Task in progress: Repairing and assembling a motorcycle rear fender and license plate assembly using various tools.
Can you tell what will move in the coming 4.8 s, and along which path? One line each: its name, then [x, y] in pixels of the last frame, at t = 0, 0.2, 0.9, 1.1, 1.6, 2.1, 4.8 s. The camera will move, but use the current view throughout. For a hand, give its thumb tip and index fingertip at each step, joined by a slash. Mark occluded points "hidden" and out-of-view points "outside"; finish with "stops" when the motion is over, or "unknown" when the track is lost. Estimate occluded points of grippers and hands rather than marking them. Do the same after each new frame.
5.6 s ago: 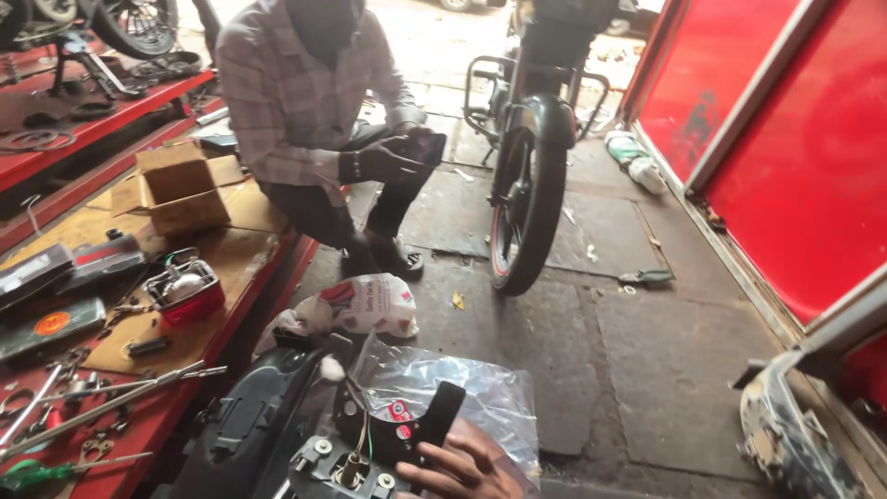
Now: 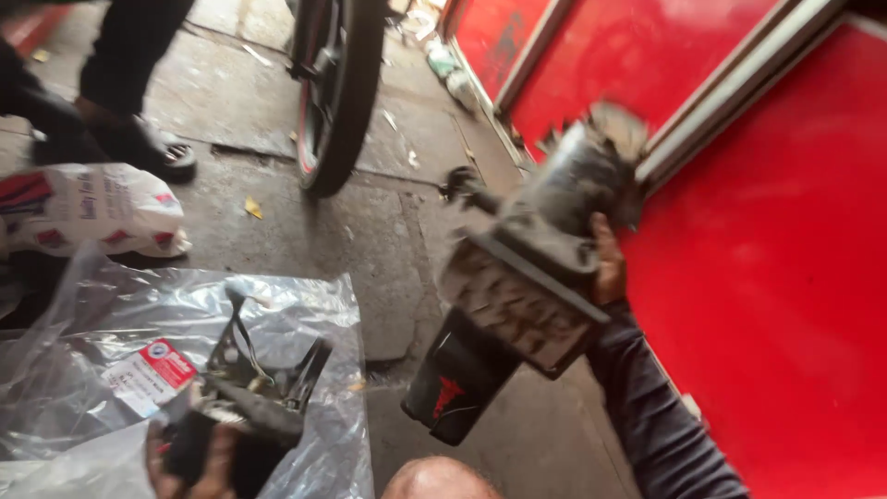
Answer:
dusty black rear fender with license plate: [547, 249] [499, 221] [299, 340] [296, 341] [275, 383] [164, 411] outside
black tail light bracket with wire: hidden [271, 427] [268, 460] [261, 491] [237, 472] stops
right hand: [596, 225]/[567, 219] [531, 218]/[527, 203] [257, 308]/[288, 303] [292, 308]/[314, 303] [311, 289]/[303, 291] outside [145, 150]/[107, 138]

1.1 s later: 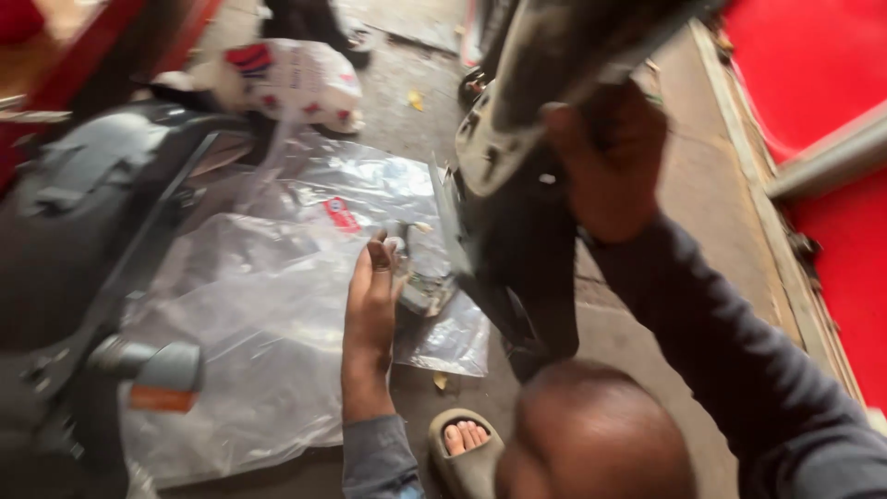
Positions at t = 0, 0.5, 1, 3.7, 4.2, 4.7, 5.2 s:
dusty black rear fender with license plate: [534, 152] [480, 192] [412, 171] [248, 425] stops
black tail light bracket with wire: [416, 284] [399, 263] stops
T-handle socket wrench with blue band: hidden hidden hidden outside [394, 272] [446, 297] [441, 343]
left hand: [374, 242]/[385, 233] [391, 255]/[406, 223] [409, 302]/[408, 259] [296, 292]/[232, 277] [347, 221]/[351, 207] [379, 305]/[373, 305] [260, 410]/[240, 357]
right hand: [552, 113]/[568, 118] [618, 84]/[601, 87] [382, 297]/[369, 242] outside [547, 326]/[474, 265] [525, 322]/[494, 307] [499, 343]/[481, 335]

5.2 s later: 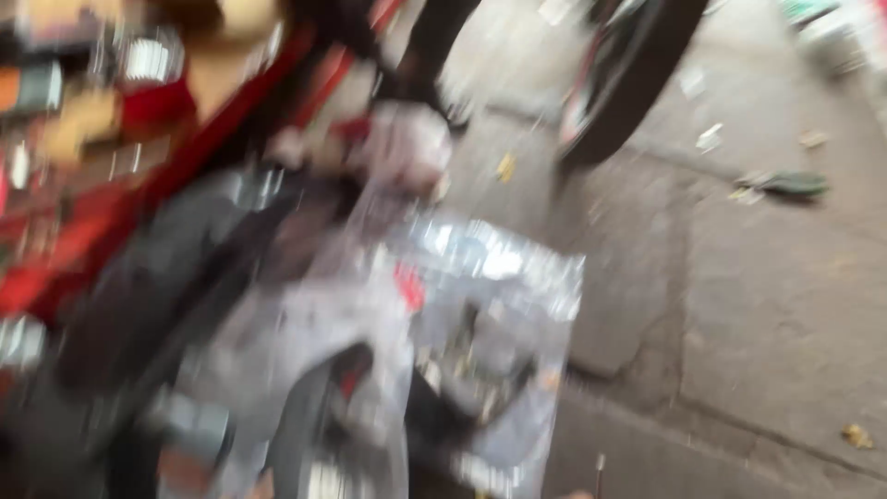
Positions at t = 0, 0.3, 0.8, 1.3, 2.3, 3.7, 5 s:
dusty black rear fender with license plate: [316, 444] outside [301, 498] [337, 482] [339, 489] [310, 490] outside
T-handle socket wrench with blue band: [488, 484] outside outside outside [496, 492] [504, 485] hidden
left hand: [293, 498]/[290, 438] outside/[276, 462] outside/[281, 469] outside/[254, 498] outside/[271, 488] outside/[269, 484] outside
right hand: [559, 493]/[541, 472] outside outside outside/[540, 490] [588, 498]/[555, 420] outside unknown

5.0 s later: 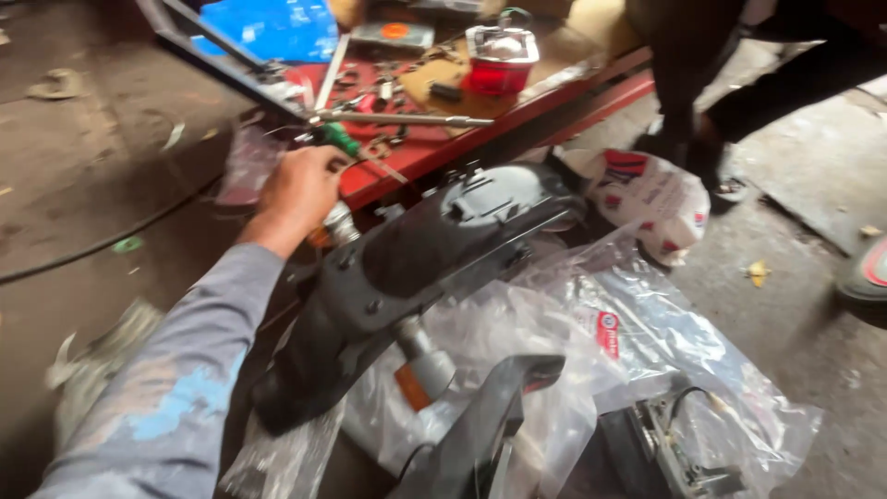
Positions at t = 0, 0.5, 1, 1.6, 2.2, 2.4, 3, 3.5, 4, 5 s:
small metal spanner: hidden hidden hidden [482, 365] [467, 426] [461, 449] outside outside stops
left hand: [351, 175]/[355, 160] [401, 104]/[409, 102] [445, 152]/[442, 158] outside/[426, 494] outside outside outside outside outside outside

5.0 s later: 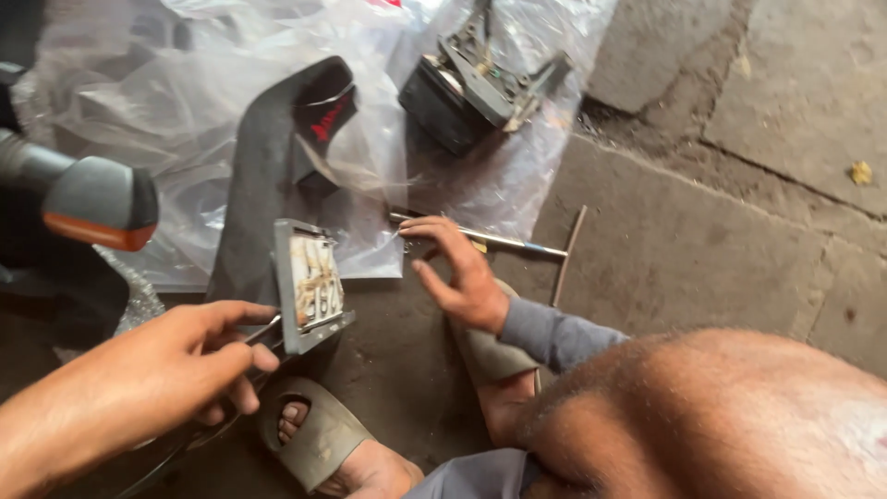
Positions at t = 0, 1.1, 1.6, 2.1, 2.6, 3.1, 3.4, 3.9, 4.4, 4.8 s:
T-handle socket wrench with blue band: [492, 238] [569, 221] [488, 302] [475, 300] [482, 256] [496, 262] [497, 237] [546, 231] stops
small metal spanner: [259, 333] [263, 330] [262, 321] [254, 320] [244, 292] hidden hidden hidden hidden hidden
left hand: [262, 358]/[278, 321] [256, 355]/[268, 323] [249, 338]/[265, 313] [245, 339]/[258, 310] [221, 320]/[247, 298] [235, 341]/[258, 334] [224, 421]/[244, 383] [273, 320]/[283, 319] [271, 403]/[273, 418] [230, 340]/[234, 382]
right hand: [426, 263]/[414, 226] [655, 234]/[622, 234] [575, 306]/[543, 307] [566, 298]/[537, 304] [560, 281]/[541, 262] [611, 281]/[560, 205] [581, 226]/[553, 178] [645, 216]/[637, 203] [633, 218]/[615, 214] [639, 210]/[620, 207]

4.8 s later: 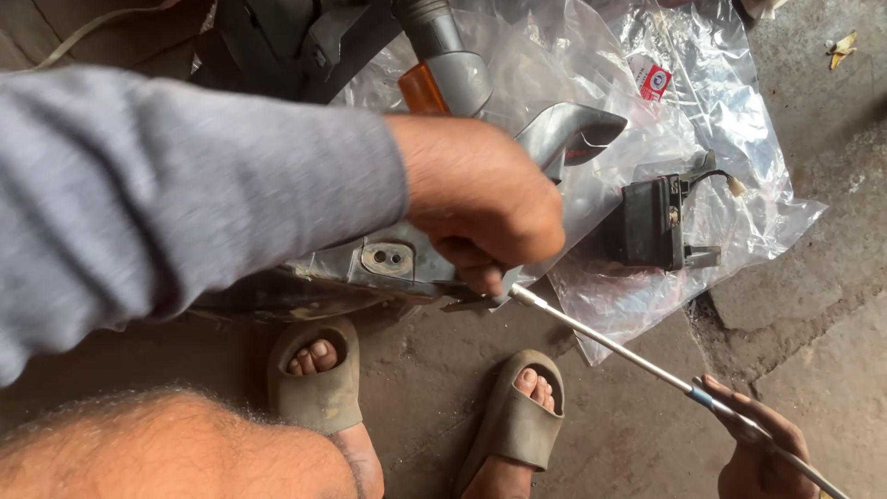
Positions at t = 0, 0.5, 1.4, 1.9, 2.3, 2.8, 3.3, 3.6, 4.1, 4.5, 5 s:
T-handle socket wrench with blue band: [644, 363] [638, 373] [625, 365] [626, 350] [647, 353] [654, 351] [657, 345] [643, 351] [629, 344] [646, 376] [666, 357]
small metal spanner: hidden hidden hidden [471, 196] [464, 239] [469, 248] [472, 241] [474, 237] [476, 232] [483, 203] hidden
left hand: [514, 251]/[480, 279] [502, 259]/[480, 295] [486, 236]/[469, 268] [457, 213]/[445, 198] [466, 237]/[482, 204] [493, 260]/[477, 258] [502, 255]/[470, 270] [503, 227]/[484, 277] [491, 222]/[478, 276] [499, 206]/[487, 268] [477, 261]/[480, 245]
right hand: [753, 411]/[738, 397] [751, 418]/[739, 403] [739, 430]/[766, 366] [743, 405]/[738, 357] [751, 404]/[737, 363] [756, 403]/[745, 360] [767, 405]/[748, 366] [753, 407]/[731, 367] [738, 406]/[718, 373] [739, 431]/[764, 430] [854, 473]/[805, 391]

